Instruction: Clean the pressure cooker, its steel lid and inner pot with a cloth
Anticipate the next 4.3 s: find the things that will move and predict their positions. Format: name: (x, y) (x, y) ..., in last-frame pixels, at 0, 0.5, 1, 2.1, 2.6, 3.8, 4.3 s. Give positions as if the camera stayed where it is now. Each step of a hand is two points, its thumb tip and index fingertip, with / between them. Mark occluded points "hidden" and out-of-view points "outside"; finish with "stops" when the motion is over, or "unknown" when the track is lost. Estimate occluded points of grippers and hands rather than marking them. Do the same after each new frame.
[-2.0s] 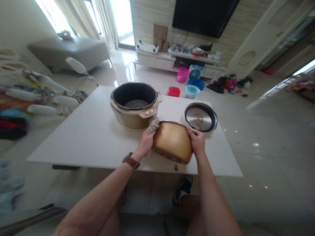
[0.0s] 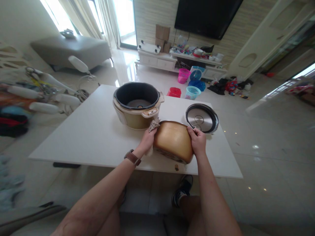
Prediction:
gold inner pot: (173, 141) (173, 141) (172, 140) (171, 141) (173, 140) (186, 135) (185, 130)
beige patterned cloth: (154, 127) (153, 126) (152, 125) (150, 129) (153, 126) (163, 129) (176, 140)
left hand: (158, 128)/(160, 124) (157, 127)/(159, 123) (155, 126)/(157, 125) (154, 128)/(157, 129) (156, 128)/(158, 127) (173, 141)/(171, 126) (188, 163)/(191, 146)
right hand: (188, 127)/(194, 137) (189, 127)/(194, 138) (189, 127)/(193, 138) (189, 128)/(193, 139) (190, 127)/(194, 138) (204, 127)/(198, 135) (204, 126)/(198, 136)

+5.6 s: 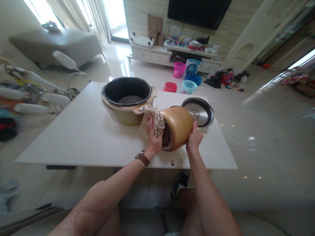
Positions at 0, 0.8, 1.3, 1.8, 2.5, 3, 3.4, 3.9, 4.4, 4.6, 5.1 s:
gold inner pot: (176, 128) (180, 126) (179, 125) (177, 127) (182, 123) (181, 123) (180, 127) (184, 133) (222, 148) (221, 147) (216, 146)
beige patterned cloth: (153, 122) (157, 129) (159, 130) (155, 126) (168, 133) (164, 132) (154, 135) (150, 139) (152, 141) (152, 141) (154, 143)
left hand: (162, 128)/(155, 115) (168, 137)/(164, 123) (171, 139)/(165, 125) (165, 130)/(158, 117) (180, 151)/(182, 135) (174, 145)/(175, 129) (156, 128)/(160, 126) (149, 129)/(154, 129) (149, 130)/(157, 133) stops
right hand: (195, 121)/(191, 132) (199, 123)/(192, 129) (199, 122)/(191, 129) (197, 121)/(190, 130) (201, 123)/(193, 129) (193, 126)/(190, 127) (190, 130)/(190, 133) (190, 138)/(195, 140) (210, 159)/(225, 168) (210, 159)/(223, 167) (204, 157)/(214, 163)

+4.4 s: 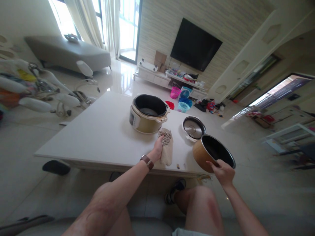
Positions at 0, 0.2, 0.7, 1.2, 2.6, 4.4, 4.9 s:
beige patterned cloth: (166, 144) (166, 145) (168, 146) (140, 122) (112, 114) hidden (177, 122)
gold and cream pressure cooker body: (149, 113) (149, 113) (149, 113) (149, 113) (154, 122) (168, 135) (167, 134)
left hand: (164, 136)/(170, 138) (164, 136)/(170, 138) (165, 136)/(171, 138) (125, 117)/(133, 113) (102, 115)/(106, 106) unknown
right hand: (207, 161)/(217, 168) (206, 162)/(215, 169) (201, 162)/(208, 168) (200, 156)/(202, 156) (167, 131)/(169, 135) (183, 139)/(181, 140) (182, 138)/(181, 140)

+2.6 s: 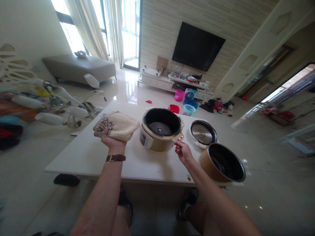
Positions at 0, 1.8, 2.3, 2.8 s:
beige patterned cloth: (117, 126) hidden (185, 128) (174, 138)
gold and cream pressure cooker body: (160, 130) (183, 145) stops
right hand: (174, 140)/(177, 143) (193, 147)/(191, 148) stops

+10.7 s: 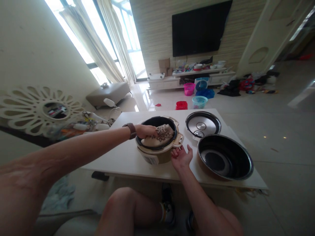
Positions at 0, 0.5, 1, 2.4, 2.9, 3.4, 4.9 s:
beige patterned cloth: (160, 135) hidden hidden (187, 125) (151, 131) (157, 141) (153, 128)
right hand: (187, 145)/(182, 147) (186, 145)/(182, 148) (184, 142)/(181, 145) (190, 121)/(191, 116) (146, 134)/(147, 132) (160, 150)/(160, 149) (148, 129)/(149, 127)

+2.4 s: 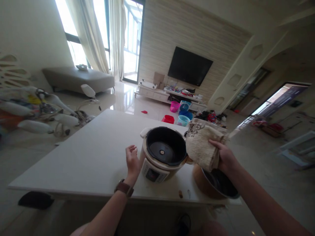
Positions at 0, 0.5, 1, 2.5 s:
beige patterned cloth: (204, 144) (159, 142) (164, 154) (158, 138)
left hand: (134, 150)/(135, 148) (141, 151)/(144, 146) (141, 152)/(143, 148) (143, 152)/(144, 147)
right hand: (208, 141)/(207, 136) (153, 144)/(152, 142) (168, 165)/(166, 164) (154, 139)/(153, 136)

